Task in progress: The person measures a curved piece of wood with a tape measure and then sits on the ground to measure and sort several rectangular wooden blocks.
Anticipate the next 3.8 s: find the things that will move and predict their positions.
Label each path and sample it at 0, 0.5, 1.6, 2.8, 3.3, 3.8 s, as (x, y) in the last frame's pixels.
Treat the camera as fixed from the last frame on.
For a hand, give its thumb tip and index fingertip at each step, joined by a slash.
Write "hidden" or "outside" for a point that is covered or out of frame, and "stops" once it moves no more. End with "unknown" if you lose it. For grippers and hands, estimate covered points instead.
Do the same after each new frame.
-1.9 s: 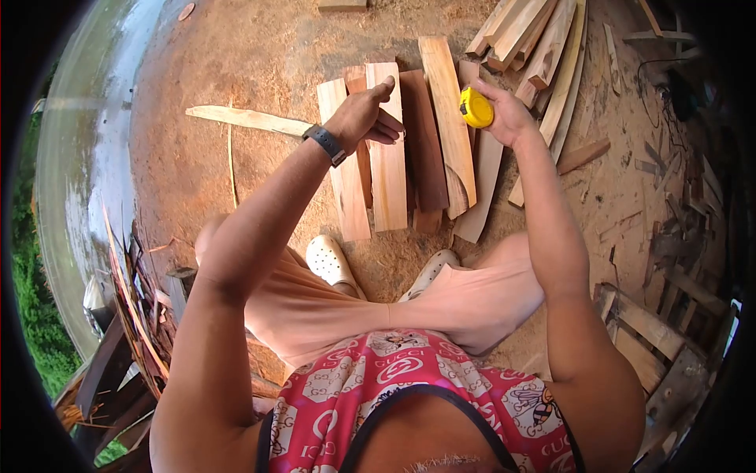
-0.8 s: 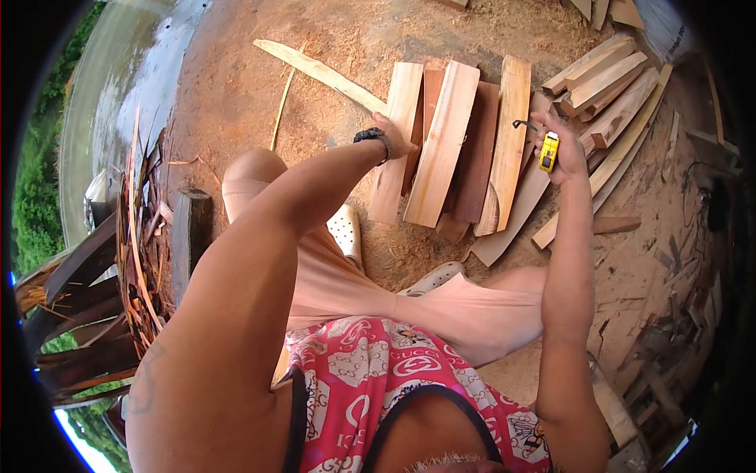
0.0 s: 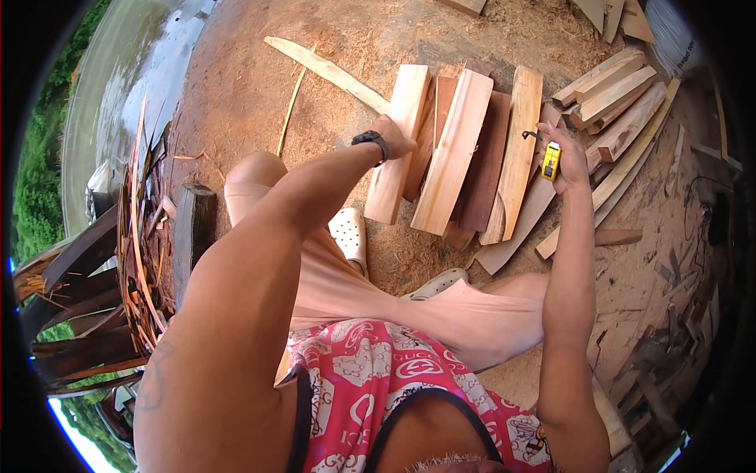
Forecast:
yellow tape measure: (550, 161) (540, 152) (526, 146) (545, 175) (549, 184) (532, 157)
pale wooden block: (397, 144) (365, 114) stops
pale pinkish wooden block: (452, 151) (452, 151) (403, 139) (377, 113) stops
reddish-brown wooden block: (444, 109) (444, 109) (444, 109) (447, 149) (442, 148) (362, 108)
left hand: (409, 141)/(379, 120) (416, 114)/(387, 107) (414, 149)/(390, 126) (466, 160)/(427, 122) (456, 150)/(416, 111) (373, 104)/(337, 81)
right hand: (551, 121)/(539, 121) (539, 112)/(527, 114) (518, 106)/(512, 112) (541, 133)/(535, 139) (547, 142)/(541, 145) (526, 114)/(521, 121)

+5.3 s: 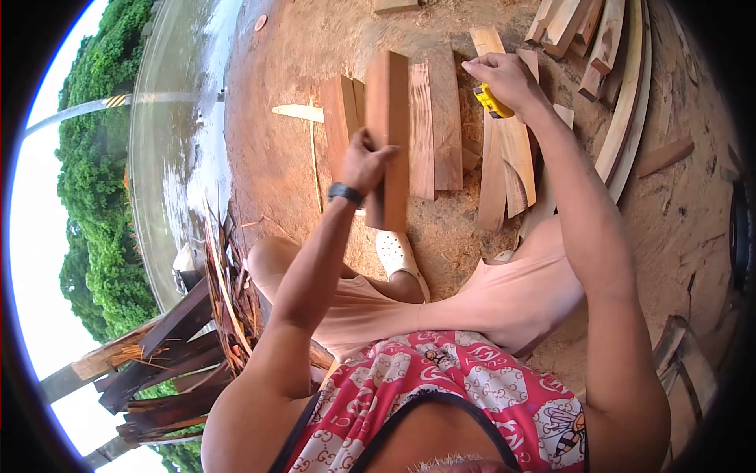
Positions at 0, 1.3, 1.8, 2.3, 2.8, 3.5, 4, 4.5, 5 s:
yellow tape measure: (493, 102) (499, 108) (486, 111) (430, 154) (358, 171) (416, 173) (438, 184) stops
pale pinkish wooden block: (358, 106) (358, 106) (358, 106) (358, 106) (358, 106) (358, 106) (358, 106) (342, 144) (343, 144)
dark reddish wooden block: (386, 140) (332, 140) (343, 137) (330, 140) (331, 140) (390, 137) (418, 153) stops
left hand: (394, 146)/(372, 130) (326, 131)/(340, 132) (344, 131)/(350, 131) (329, 132)/(337, 134) (329, 132)/(339, 131) (388, 128)/(393, 118) (408, 127)/(413, 135) (362, 134)/(360, 139) (362, 135)/(361, 138)
right hand: (465, 62)/(471, 67) (470, 70)/(480, 76) (455, 76)/(466, 81) (391, 133)/(398, 133) (333, 153)/(343, 139) (389, 143)/(397, 139) (414, 161)/(415, 165) stops

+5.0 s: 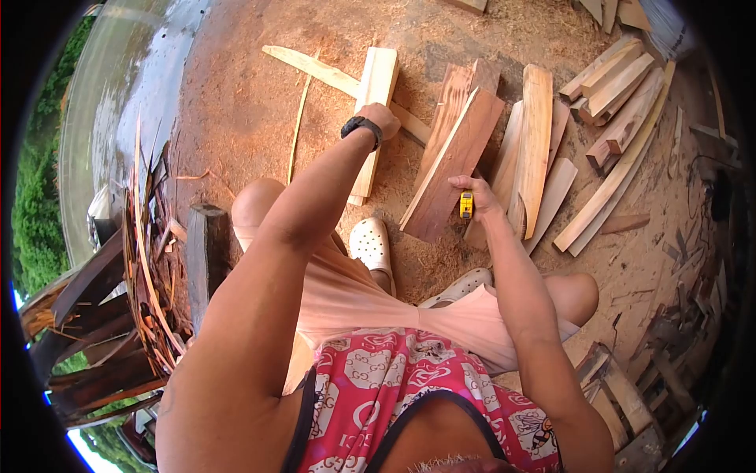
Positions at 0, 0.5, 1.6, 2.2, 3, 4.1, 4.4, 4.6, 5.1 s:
yellow tape measure: (467, 205) (452, 193) (481, 174) (623, 189) (628, 194) (625, 190) stops
dark reddish wooden block: (455, 164) (437, 152) (400, 120) (394, 121) stops
light plank with dark curved patch: (534, 150) (534, 150) (534, 150) (534, 150) (498, 156) (523, 169) stops
pair of rough brown planks: (456, 101) (456, 101) (456, 101) (456, 101) (456, 101) (520, 162) (517, 162) (526, 164) (531, 166)
left hand: (390, 117)/(381, 118) (384, 111)/(375, 115) (398, 109)/(373, 114) (483, 187)/(468, 168) (503, 171)/(495, 148) (487, 165)/(448, 123) (485, 161)/(453, 116) (486, 160)/(455, 115) (496, 154)/(449, 125)
right hand: (452, 176)/(447, 175) (435, 164)/(432, 156) (457, 136)/(458, 130) (643, 155)/(628, 137) (652, 167)/(642, 155) (648, 161)/(638, 150) stops

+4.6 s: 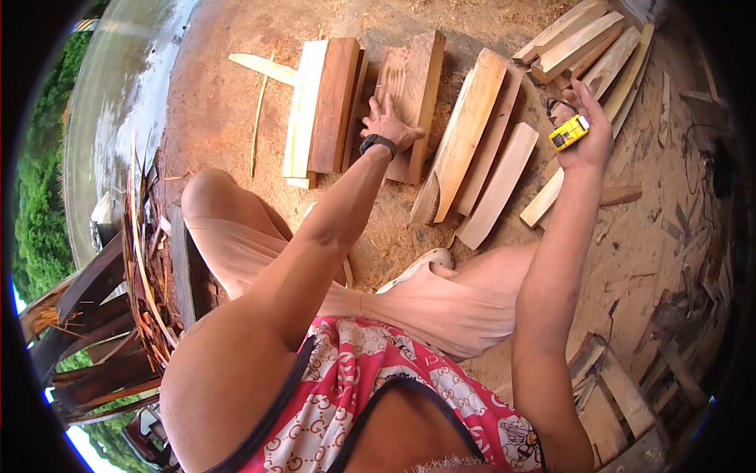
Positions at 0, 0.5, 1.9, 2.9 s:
yellow tape measure: (569, 132) (562, 132) (582, 368) (573, 131)
pair of rough brown planks: (405, 106) (423, 109) (425, 103) (329, 93)
left hand: (421, 130)/(385, 89) (434, 124)/(385, 102) (434, 126)/(397, 90) (339, 113)/(297, 78)
right hand: (586, 83)/(573, 75) (581, 79)/(571, 70) (601, 451)/(625, 446) (592, 88)/(589, 83)

